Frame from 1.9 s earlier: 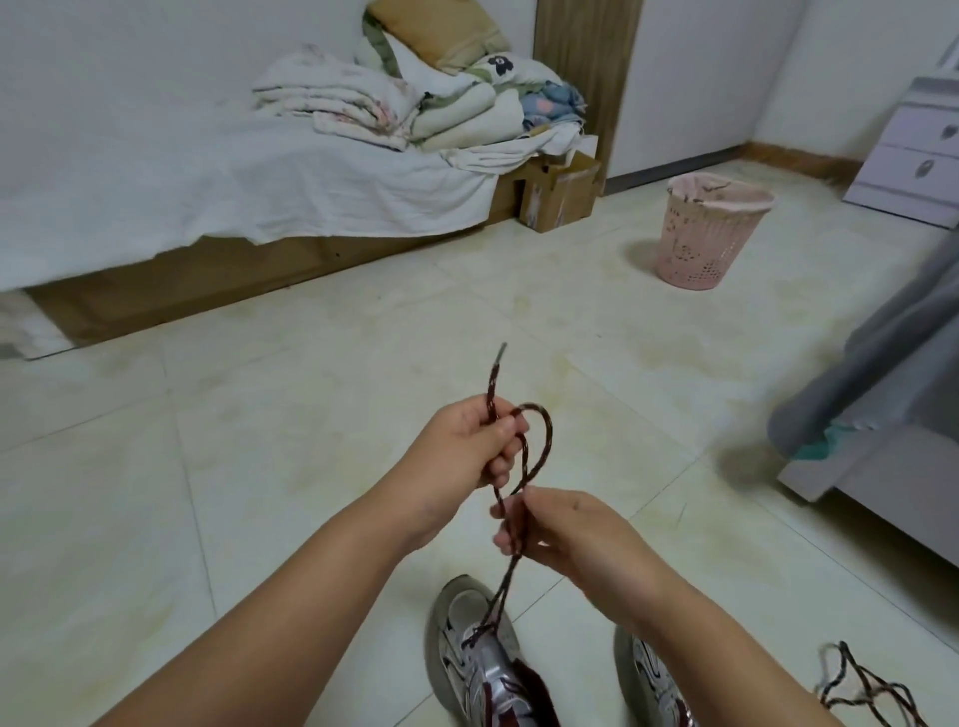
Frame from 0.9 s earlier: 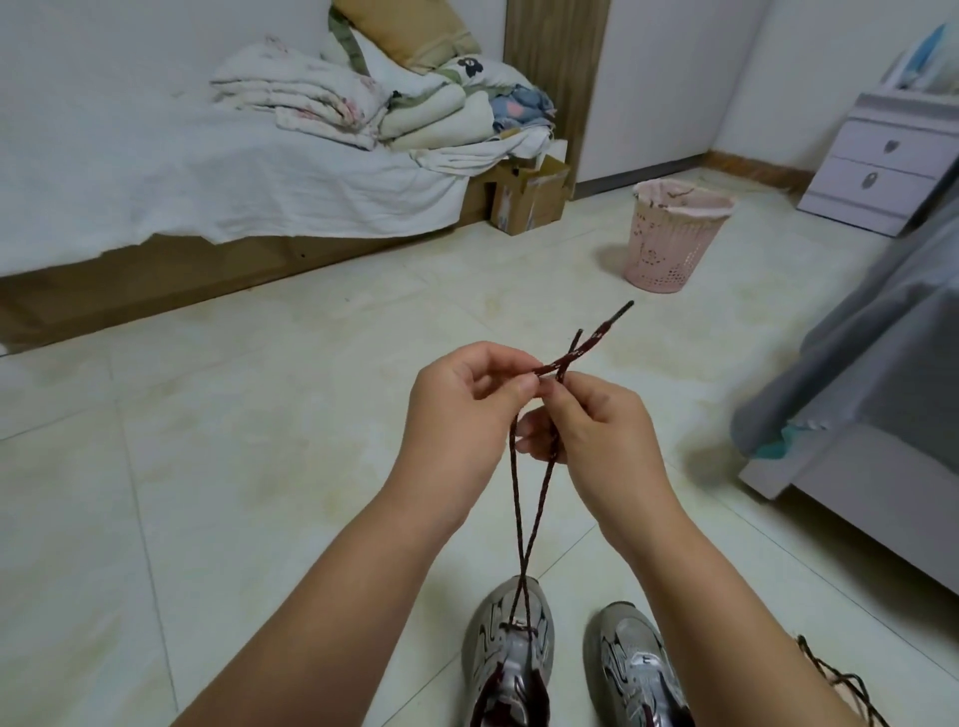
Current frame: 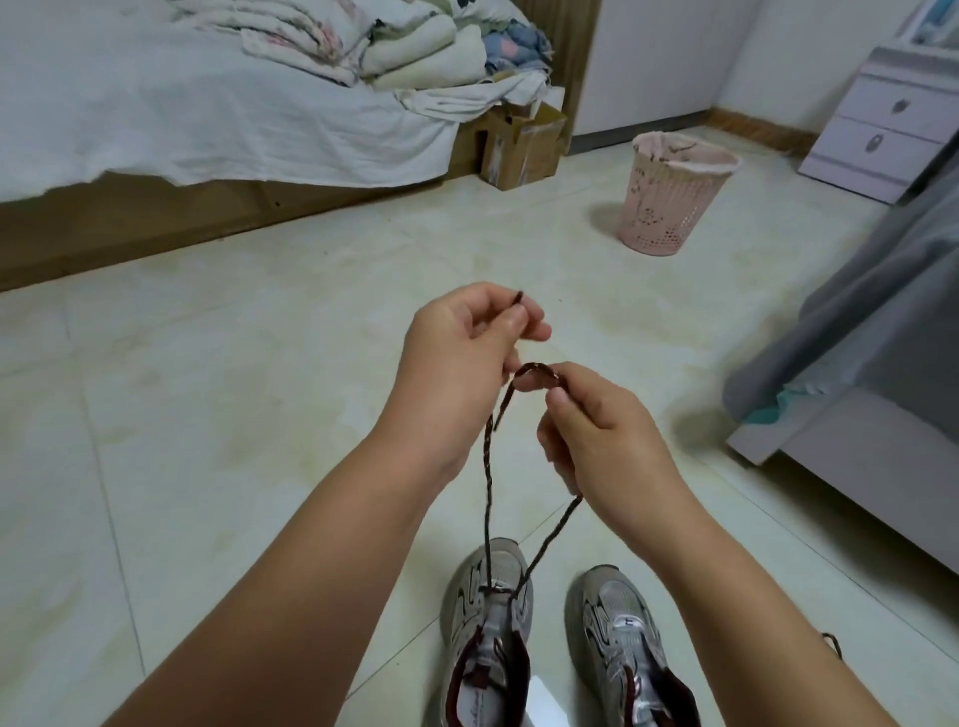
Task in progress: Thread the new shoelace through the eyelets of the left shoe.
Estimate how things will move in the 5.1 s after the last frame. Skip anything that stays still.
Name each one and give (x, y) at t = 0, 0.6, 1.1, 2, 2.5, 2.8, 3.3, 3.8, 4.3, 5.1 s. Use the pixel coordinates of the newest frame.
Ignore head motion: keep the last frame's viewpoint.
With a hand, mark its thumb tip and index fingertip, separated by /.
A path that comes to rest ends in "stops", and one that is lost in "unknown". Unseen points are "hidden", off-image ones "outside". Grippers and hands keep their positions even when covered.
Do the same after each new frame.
dark red speckled shoelace: (490, 457) (499, 467) (489, 475) (487, 451) (474, 498) (491, 464) (469, 487) (485, 418) (525, 471) (526, 565)
left hand: (517, 313)/(544, 316) (504, 337)/(520, 357) (499, 353)/(517, 362) (478, 314)/(503, 324) (488, 361)/(513, 370) (487, 333)/(512, 344) (470, 354)/(496, 360) (478, 239)/(500, 246) (431, 370)/(451, 387) (506, 538)/(523, 553)
right hand: (548, 385)/(515, 390) (541, 393)/(511, 413) (523, 428)/(507, 456) (520, 580)/(515, 587) (510, 566)/(506, 554) (491, 590)/(484, 592) (505, 563)/(488, 569) (493, 570)/(466, 548) (550, 449)/(556, 468) (545, 550)/(537, 556)

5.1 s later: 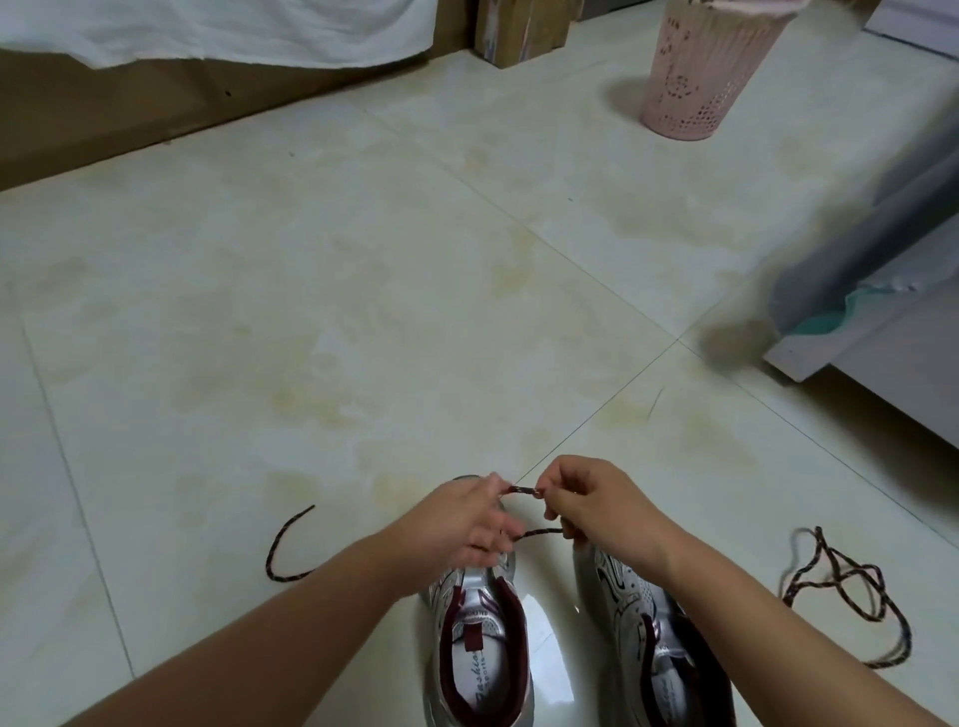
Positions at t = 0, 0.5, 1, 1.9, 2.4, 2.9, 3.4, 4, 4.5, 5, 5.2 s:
dark red speckled shoelace: (527, 513) (421, 533) (528, 539) (490, 535) (484, 537) (502, 519) (449, 531) (489, 546) (439, 558) (460, 542) (478, 551)
left hand: (503, 482)/(524, 498) (549, 518)/(527, 496) (501, 528)/(501, 534) (495, 563)/(500, 548) (488, 548)/(496, 537) (481, 545)/(485, 555) (423, 417)/(418, 424) (474, 536)/(472, 551) (460, 487)/(465, 491) (476, 442)/(485, 429) (433, 537)/(444, 505)
right hand: (550, 494)/(541, 503) (511, 468)/(511, 498) (551, 491)/(531, 476) (507, 539)/(504, 544) (512, 536)/(506, 535) (491, 574)/(501, 538) (499, 572)/(509, 554) (499, 572)/(511, 563) (496, 574)/(507, 571) (493, 477)/(490, 492) (576, 486)/(558, 496)

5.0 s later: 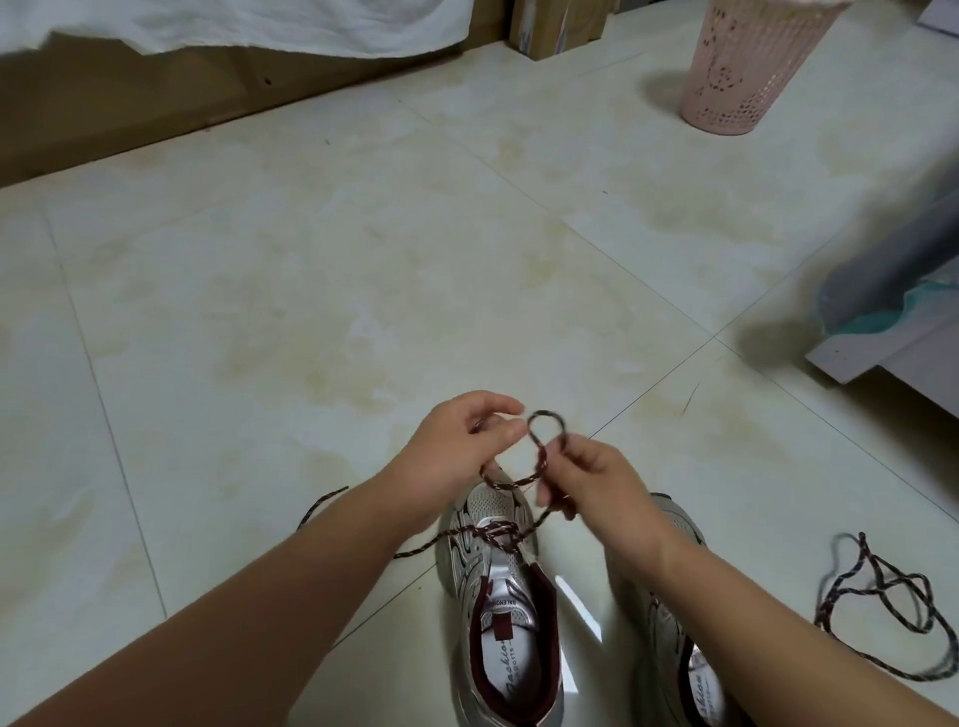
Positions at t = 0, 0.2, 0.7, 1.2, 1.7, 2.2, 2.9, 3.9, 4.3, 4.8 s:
dark red speckled shoelace: (502, 522) (512, 536) (493, 520) (506, 520) (468, 476) (481, 524) (488, 505) (486, 503) (486, 501) (507, 513)
left hand: (520, 423)/(529, 411) (467, 520)/(477, 489) (507, 482)/(511, 489) (482, 429)/(492, 452) (395, 381)/(409, 393) (487, 506)/(490, 511) (466, 526)/(472, 541) (474, 532)/(474, 542) (498, 571)/(474, 544) (479, 556)/(466, 560)
right hand: (535, 460)/(533, 474) (613, 476)/(595, 485) (498, 524)/(489, 482) (505, 466)/(524, 451) (502, 514)/(497, 537) (487, 505)/(490, 508) (492, 540)/(479, 538) (483, 540)/(474, 543) (491, 536)/(481, 540) (540, 428)/(547, 435)

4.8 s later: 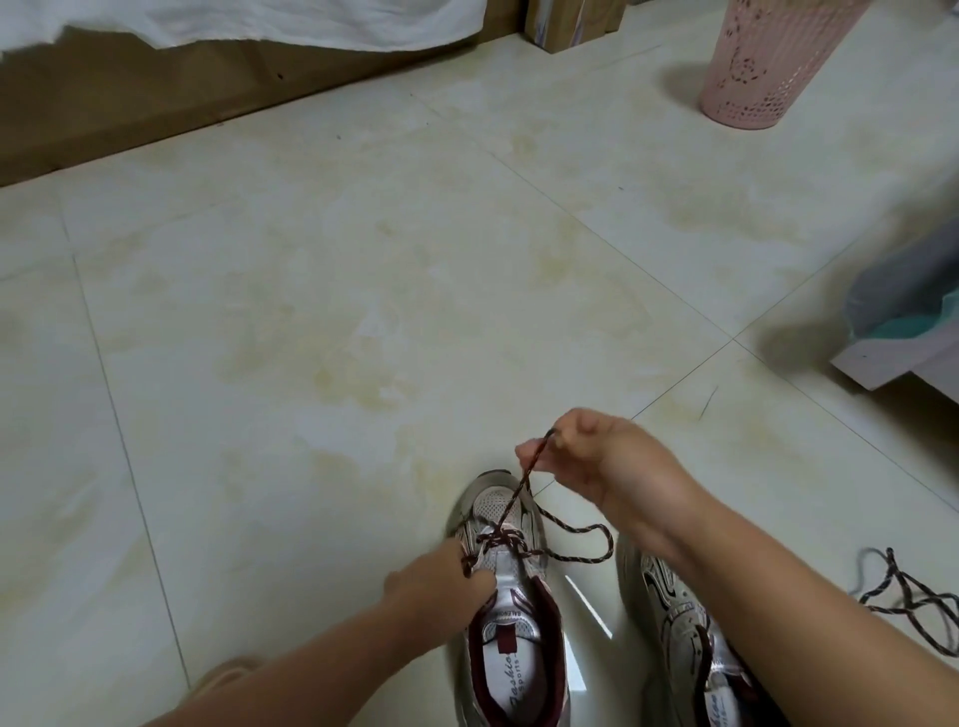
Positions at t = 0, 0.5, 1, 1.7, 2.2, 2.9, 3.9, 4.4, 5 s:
dark red speckled shoelace: (517, 525) (501, 538) (528, 518) (547, 473) (518, 539) (524, 533) (527, 535) (529, 534) (515, 537)
left hand: (487, 564)/(474, 567) (482, 557)/(462, 507) (475, 558)/(480, 538) (560, 561)/(538, 565) (409, 433)/(411, 457) (554, 543)/(524, 570) (516, 549)/(535, 561) (514, 557)/(516, 566) (513, 545)/(501, 528)
right hand: (552, 435)/(560, 444) (501, 555)/(534, 549) (580, 407)/(601, 438) (618, 366)/(602, 387) (628, 427)/(612, 435) (567, 557)/(556, 563) (544, 551)/(543, 545) (537, 598)/(552, 574) (541, 592)/(554, 579)

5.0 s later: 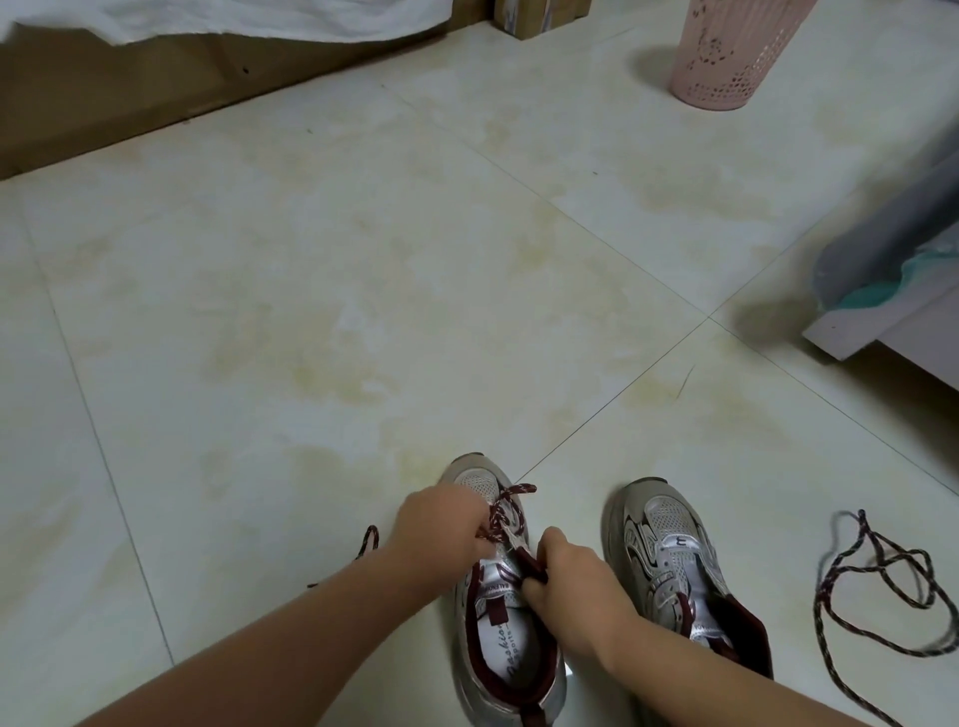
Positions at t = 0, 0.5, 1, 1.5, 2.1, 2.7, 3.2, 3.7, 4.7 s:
dark red speckled shoelace: (499, 519) (477, 524) (472, 517) (486, 516) (488, 495) (489, 497) (502, 485) (501, 484) (503, 500)
left hand: (497, 527)/(485, 511) (496, 417)/(494, 439) (538, 447)/(546, 454) (459, 535)/(446, 560) (408, 522)/(404, 546) (446, 511)/(444, 503) (461, 494)/(455, 505) (464, 524)/(462, 536) (485, 515)/(473, 503)
right hand: (526, 570)/(539, 557) (529, 569)/(532, 558) (479, 491)/(484, 484) (566, 475)/(573, 474) (549, 459)/(537, 484) (505, 512)/(495, 517) (483, 523)/(471, 520) (483, 523)/(469, 530) (514, 459)/(530, 454)

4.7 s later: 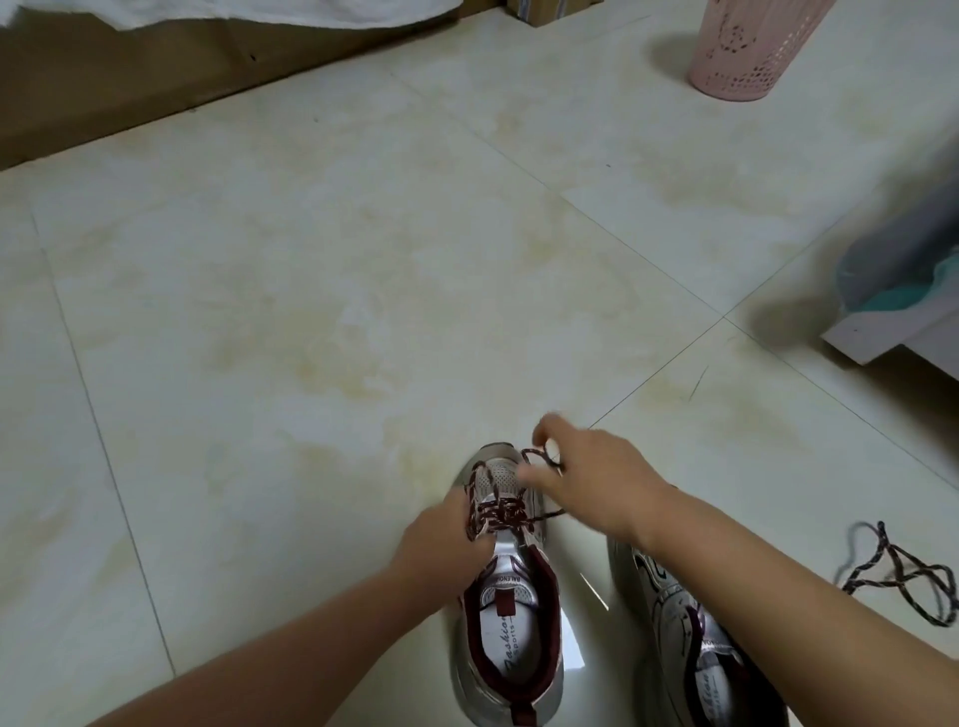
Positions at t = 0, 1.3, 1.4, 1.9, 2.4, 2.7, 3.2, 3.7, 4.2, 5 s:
dark red speckled shoelace: (506, 507) (514, 500) (512, 497) (506, 508) (514, 508) (513, 507) (510, 520) (508, 517) (494, 522) (473, 535)
silver sneaker with maroon lining: (506, 583) (516, 575) (516, 575) (516, 575) (522, 579) (522, 580) (513, 589) (509, 589) (495, 592) (490, 594)
left hand: (488, 520)/(475, 507) (512, 416)/(513, 436) (452, 385)/(456, 405) (437, 470)/(418, 474) (529, 575)/(537, 570) (532, 573)/(545, 555) (522, 557)/(536, 562) (504, 554)/(509, 568) (447, 474)/(438, 480) (484, 535)/(466, 545)
right hand: (519, 465)/(536, 459) (604, 377)/(599, 376) (598, 392)/(596, 394) (575, 513)/(571, 520) (551, 535)/(554, 542) (544, 521)/(550, 537) (529, 549)/(528, 563) (517, 615)/(550, 601) (519, 595)/(543, 595) (526, 585)/(535, 581)

